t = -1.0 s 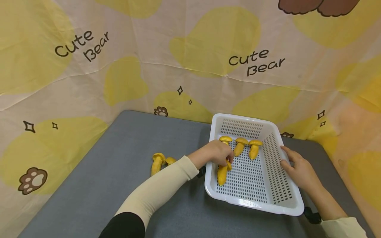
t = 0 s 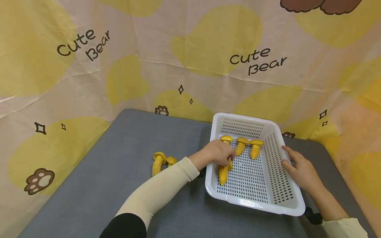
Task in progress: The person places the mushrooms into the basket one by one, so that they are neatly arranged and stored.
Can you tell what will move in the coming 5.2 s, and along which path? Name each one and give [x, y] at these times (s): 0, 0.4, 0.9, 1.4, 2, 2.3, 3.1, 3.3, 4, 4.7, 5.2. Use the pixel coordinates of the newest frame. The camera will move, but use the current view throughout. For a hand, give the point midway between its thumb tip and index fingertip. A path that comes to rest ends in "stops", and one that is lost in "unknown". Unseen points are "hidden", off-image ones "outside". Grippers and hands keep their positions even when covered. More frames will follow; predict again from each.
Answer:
slim yellow toy mushroom: [171, 161] [171, 161] [171, 161] [171, 161] [171, 161] [171, 161] [176, 169] [175, 168] [182, 161] [205, 157] [224, 155]
left hand: [227, 163] [236, 157] [231, 149] [212, 152] [188, 157] [181, 162] [176, 165] [175, 164] [181, 157] [201, 144] [223, 143]

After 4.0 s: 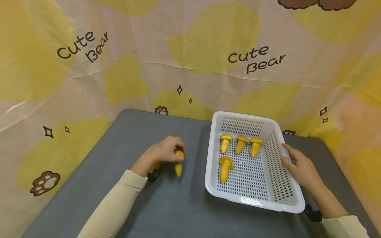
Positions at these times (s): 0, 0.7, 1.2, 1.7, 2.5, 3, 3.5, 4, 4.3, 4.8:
slim yellow toy mushroom: [179, 163] [198, 155] [219, 152] [240, 154] [252, 168] [249, 171] [242, 173] [240, 174] stops
left hand: [181, 156] [200, 144] [222, 142] [245, 145] [258, 159] [254, 163] [247, 168] stops

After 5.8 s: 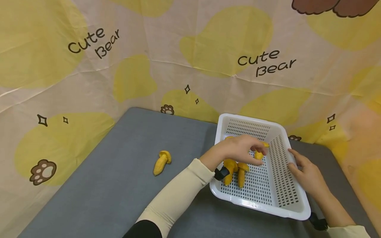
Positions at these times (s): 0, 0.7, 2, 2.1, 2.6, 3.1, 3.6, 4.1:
left hand: [262, 161] [241, 151] [187, 145] [185, 146] [177, 153] [170, 158] [168, 160] [170, 158]

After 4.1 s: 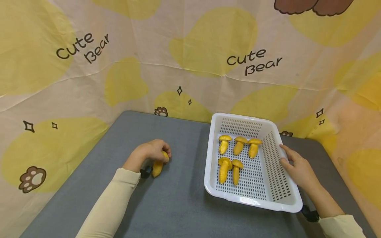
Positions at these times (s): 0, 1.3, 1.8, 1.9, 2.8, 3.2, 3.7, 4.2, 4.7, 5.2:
plump yellow toy mushroom: [159, 165] [184, 142] [197, 137] [200, 137] [226, 140] [239, 143] [251, 153] [257, 162] [255, 170] [253, 174]
left hand: [165, 160] [188, 138] [201, 132] [204, 131] [233, 133] [247, 137] [259, 146] [263, 156] [260, 164] [258, 166]

